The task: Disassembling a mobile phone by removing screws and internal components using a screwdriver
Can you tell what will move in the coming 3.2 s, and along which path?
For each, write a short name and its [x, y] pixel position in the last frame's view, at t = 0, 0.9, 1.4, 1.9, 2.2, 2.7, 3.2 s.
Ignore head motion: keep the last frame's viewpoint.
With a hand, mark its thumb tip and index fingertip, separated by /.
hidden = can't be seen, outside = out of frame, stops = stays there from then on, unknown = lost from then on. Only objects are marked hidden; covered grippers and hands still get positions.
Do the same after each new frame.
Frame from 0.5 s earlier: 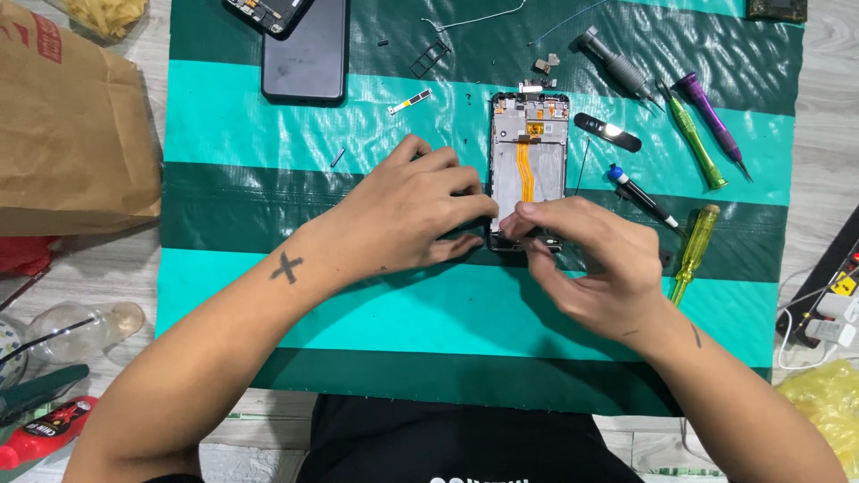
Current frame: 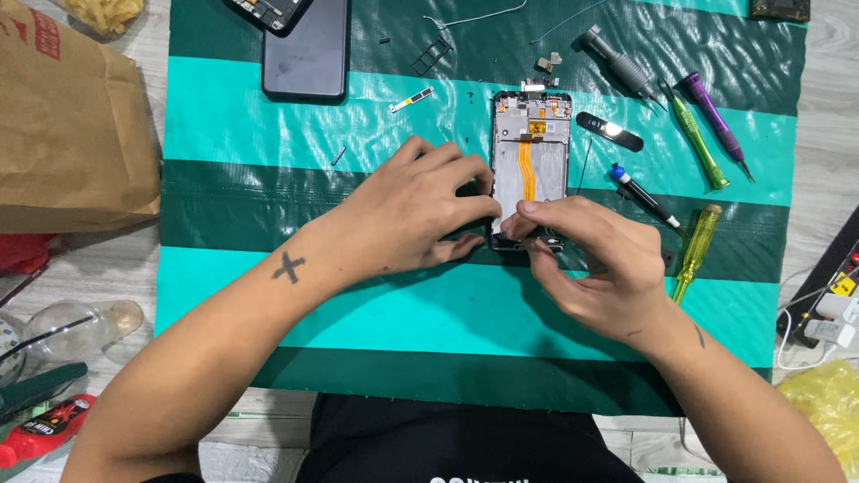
left hand: [478, 240]/[493, 208] [494, 252]/[494, 208] [481, 242]/[492, 217] [475, 250]/[505, 195] [479, 250]/[496, 212] [476, 244]/[495, 209] [501, 247]/[503, 240]
right hand: [531, 236]/[524, 211] [521, 243]/[499, 234] [515, 247]/[476, 228] [511, 228]/[470, 208] [510, 233]/[530, 161] [492, 238]/[500, 230] [517, 231]/[504, 218]

